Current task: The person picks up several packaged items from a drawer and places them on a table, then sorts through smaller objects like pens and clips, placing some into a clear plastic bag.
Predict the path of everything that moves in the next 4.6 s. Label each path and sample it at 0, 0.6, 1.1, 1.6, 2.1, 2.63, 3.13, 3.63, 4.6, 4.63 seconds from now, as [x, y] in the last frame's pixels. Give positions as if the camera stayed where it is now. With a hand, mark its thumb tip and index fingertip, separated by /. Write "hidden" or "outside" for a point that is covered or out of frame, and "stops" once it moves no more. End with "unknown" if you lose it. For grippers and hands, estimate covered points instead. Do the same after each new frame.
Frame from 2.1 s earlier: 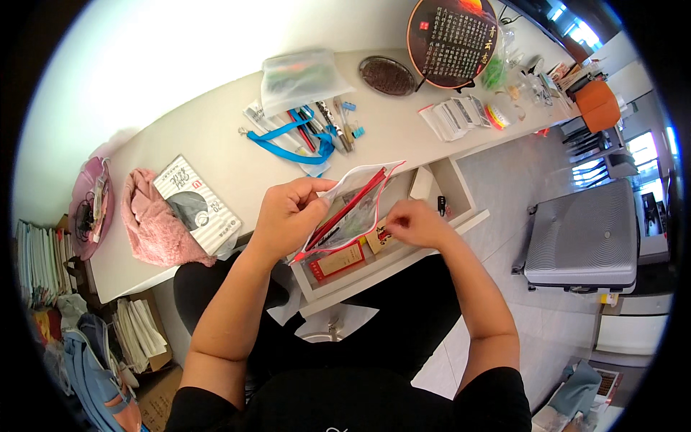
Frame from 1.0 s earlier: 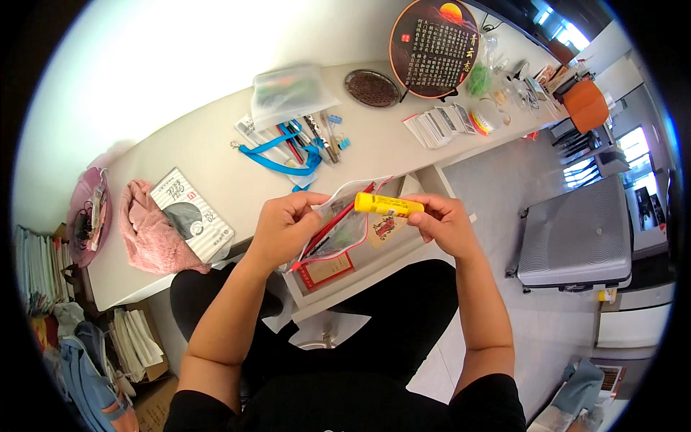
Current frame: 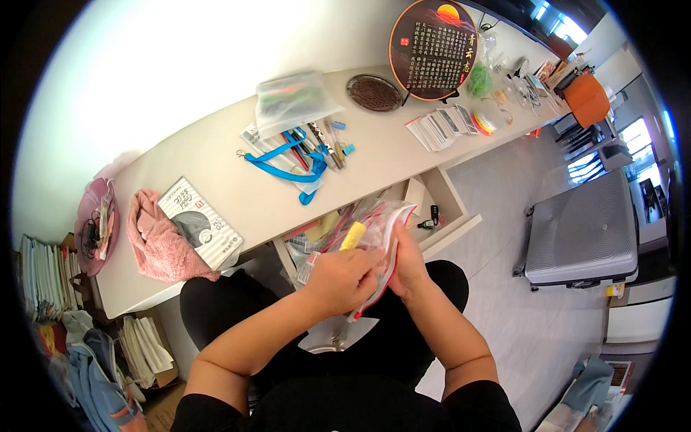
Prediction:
clear zip pouch with red zipper: [358, 246] [330, 241] [322, 231] [322, 229] [340, 240] [335, 248] [336, 241] [350, 246] [338, 233] [337, 232]
yellow glue stick: [352, 238] [334, 244] [319, 233] [317, 229] [331, 231] [339, 230] [331, 223] [344, 235] [330, 223] [329, 222]
white pens: hidden hidden hidden hidden [438, 218] [386, 226] [338, 233] [352, 240] [343, 224] [341, 222]
tan card with red print: [395, 231] [395, 231] [395, 231] [395, 231] [395, 231] [394, 230] [394, 230] [394, 229] [356, 261] [356, 261]
left hand: [374, 269]/[381, 253] [308, 233]/[323, 216] [291, 224]/[304, 209] [291, 222]/[303, 208] [317, 232]/[330, 218] [329, 235]/[341, 222] [319, 231]/[331, 216] [323, 240]/[336, 225] [306, 228]/[318, 212] [304, 228]/[316, 211]
right hand: [400, 215]/[371, 217] [408, 198]/[400, 197] [372, 218]/[368, 213] [355, 229]/[352, 223] [426, 235]/[426, 220] [362, 255]/[349, 245] [378, 224]/[375, 213] [413, 220]/[408, 215] [364, 266]/[362, 251] [364, 265]/[362, 249]

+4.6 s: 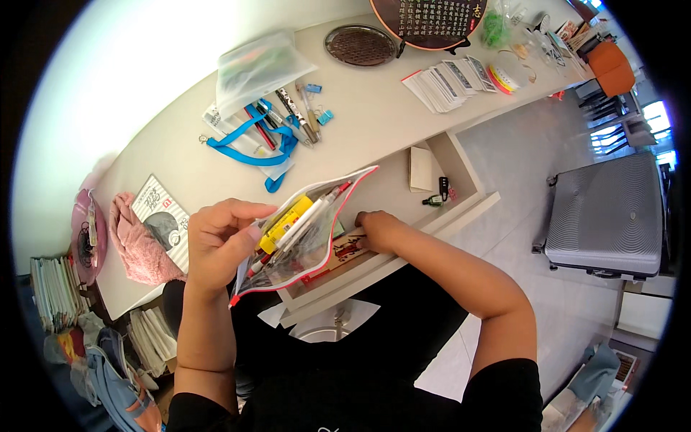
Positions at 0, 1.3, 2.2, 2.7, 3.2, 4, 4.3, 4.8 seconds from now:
clear zip pouch with red zipper: [297, 235] [315, 235] [279, 229] [307, 239] [316, 235] [298, 223] [304, 234] [130, 187]
yellow glue stick: [286, 224] [303, 227] [280, 223] [299, 231] [307, 228] [300, 223] [305, 227] [163, 170]
white pens: [302, 222] [319, 229] [292, 226] [311, 230] [320, 226] [310, 224] [315, 228] [151, 166]
tan card with red print: [348, 247] [311, 275] [311, 275] hidden hidden hidden hidden hidden
cream paper notepad: [421, 170] [417, 199] [320, 265] stops
left hand: [255, 234]/[270, 210] [280, 226]/[295, 208] [250, 208]/[264, 193] [273, 235]/[290, 215] [285, 231]/[300, 211] [273, 211]/[288, 193] [280, 221]/[293, 202] [114, 191]/[107, 164]
right hand: [360, 248]/[359, 229] [427, 201]/[423, 191] [335, 245]/[343, 231] [451, 181]/[453, 179] [449, 186]/[449, 186] [388, 136]/[386, 119] [366, 191]/[362, 175] [288, 130]/[292, 123]

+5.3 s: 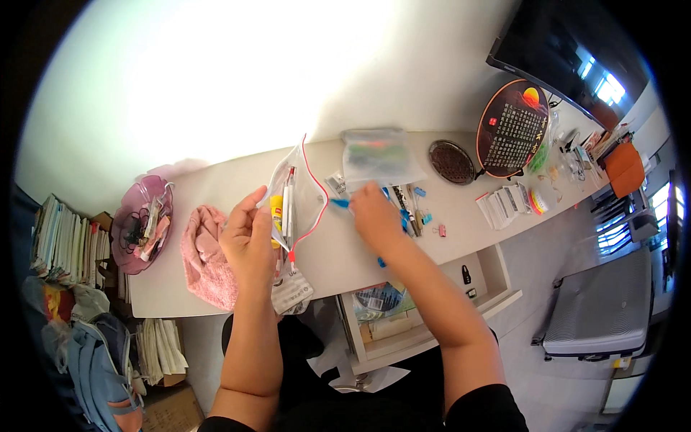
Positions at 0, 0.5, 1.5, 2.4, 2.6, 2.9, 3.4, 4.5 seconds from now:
clear zip pouch with red zipper: [293, 211] [326, 214] [338, 261] stops
yellow glue stick: [276, 217] [301, 214] [311, 236] stops
blue lanyard: [348, 203] [456, 137] [412, 318] [401, 341] [420, 350] [392, 334] [406, 347] [394, 337]
left hand: [265, 207]/[263, 188] [349, 227]/[344, 208] [347, 256]/[358, 257] [385, 322]/[391, 313] [391, 344]/[400, 342] [371, 324]/[386, 315] [385, 338]/[391, 323] [379, 328]/[384, 317]
right hand: [355, 206]/[359, 200] [487, 39]/[475, 43] [399, 306]/[402, 307] [392, 348]/[402, 341] [412, 332]/[420, 326] [397, 320]/[390, 314] [401, 356]/[406, 348] [390, 352]/[389, 344]

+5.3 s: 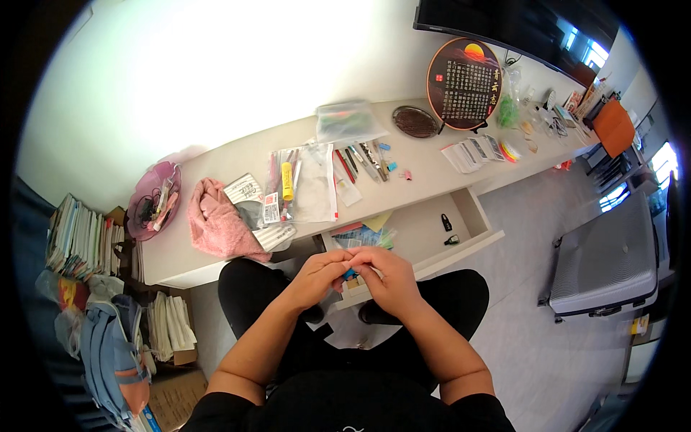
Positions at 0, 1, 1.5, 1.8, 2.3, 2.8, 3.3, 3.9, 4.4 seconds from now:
clear zip pouch with red zipper: [301, 185] [301, 185] [301, 185] [301, 185] [301, 185] [301, 185] [301, 185] [295, 178] [292, 173]
blue lanyard: [349, 273] [352, 265] [347, 259] [356, 261] [354, 259] [357, 252] [352, 266] [359, 206] [324, 187]
left hand: [350, 266]/[357, 264] [345, 267]/[349, 251] [344, 262]/[346, 248] [353, 268]/[352, 245] [347, 256]/[344, 248] [358, 264]/[350, 243] [349, 272]/[347, 254] [337, 206]/[326, 184] [319, 197]/[312, 191]
right hand: [359, 264]/[354, 258] [361, 246]/[358, 246] [350, 269]/[351, 261] [359, 272]/[354, 260] [350, 270]/[352, 258] [366, 259]/[370, 254] [367, 261]/[363, 260] [369, 207]/[368, 207] [329, 185]/[329, 186]

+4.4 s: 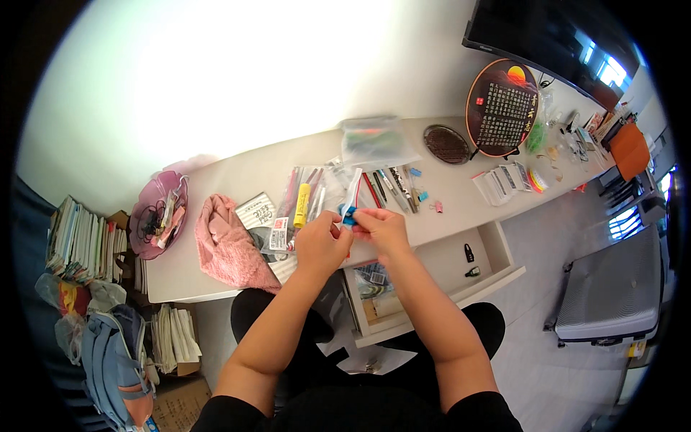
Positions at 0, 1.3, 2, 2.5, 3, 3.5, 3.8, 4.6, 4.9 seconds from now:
blue lanyard: [349, 216] [313, 248] hidden hidden [309, 226] stops
bunch of patterned markers and pens: [402, 189] [399, 184] [405, 196] [349, 221] [334, 204] [332, 202] stops
slim black pen: hidden hidden hidden [404, 178] [404, 178] [404, 178] [403, 176] [385, 178] [388, 186]
left hand: [344, 229]/[337, 221] [368, 240]/[364, 224] [346, 242]/[341, 234] [336, 230]/[332, 228] [340, 235]/[337, 231] [338, 230]/[334, 228] [342, 231]/[338, 229] [349, 236]/[341, 228] [348, 237]/[342, 230]
right hand: [355, 214]/[354, 214] [399, 203]/[414, 197] [399, 217]/[395, 220] [348, 231]/[339, 239] [337, 230]/[331, 231] [389, 190]/[398, 190] [397, 188]/[406, 185] [384, 191]/[391, 192] [391, 199]/[399, 196]

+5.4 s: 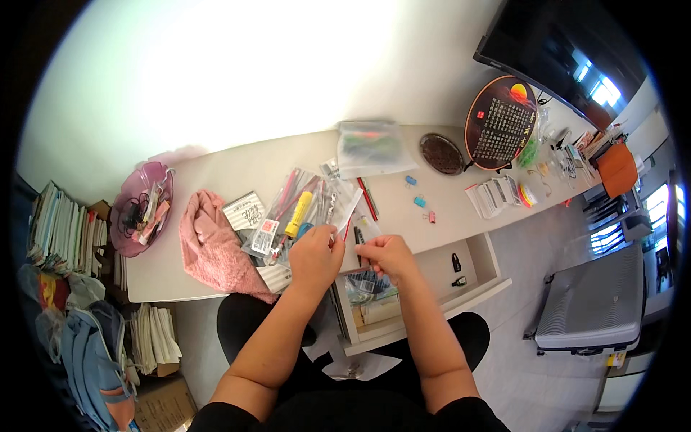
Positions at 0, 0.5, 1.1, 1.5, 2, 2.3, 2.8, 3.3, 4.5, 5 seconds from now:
red pencil: [367, 200] [367, 200] [365, 194] [380, 218] [347, 223] [339, 216] [332, 221] [332, 217] hidden [331, 211]
pale green pen: [371, 198] [371, 198] [371, 198] [371, 198] [371, 198] [371, 198] [371, 198] [394, 189] [343, 199] [347, 195]
left hand: [338, 238]/[334, 232] [339, 238]/[334, 232] [336, 235]/[332, 230] [337, 236]/[333, 231] [339, 238]/[334, 231] [338, 234]/[333, 229] [286, 237]/[272, 219] [327, 241]/[310, 216] [340, 237]/[336, 236] [332, 271]/[335, 246]
right hand: [357, 248]/[364, 255] [333, 240]/[334, 243] [371, 210]/[378, 207] [390, 252]/[394, 256] [347, 255]/[348, 262] [340, 251]/[339, 259] [333, 253]/[330, 255] [391, 204]/[395, 206] [332, 226]/[329, 227] [348, 231]/[351, 230]

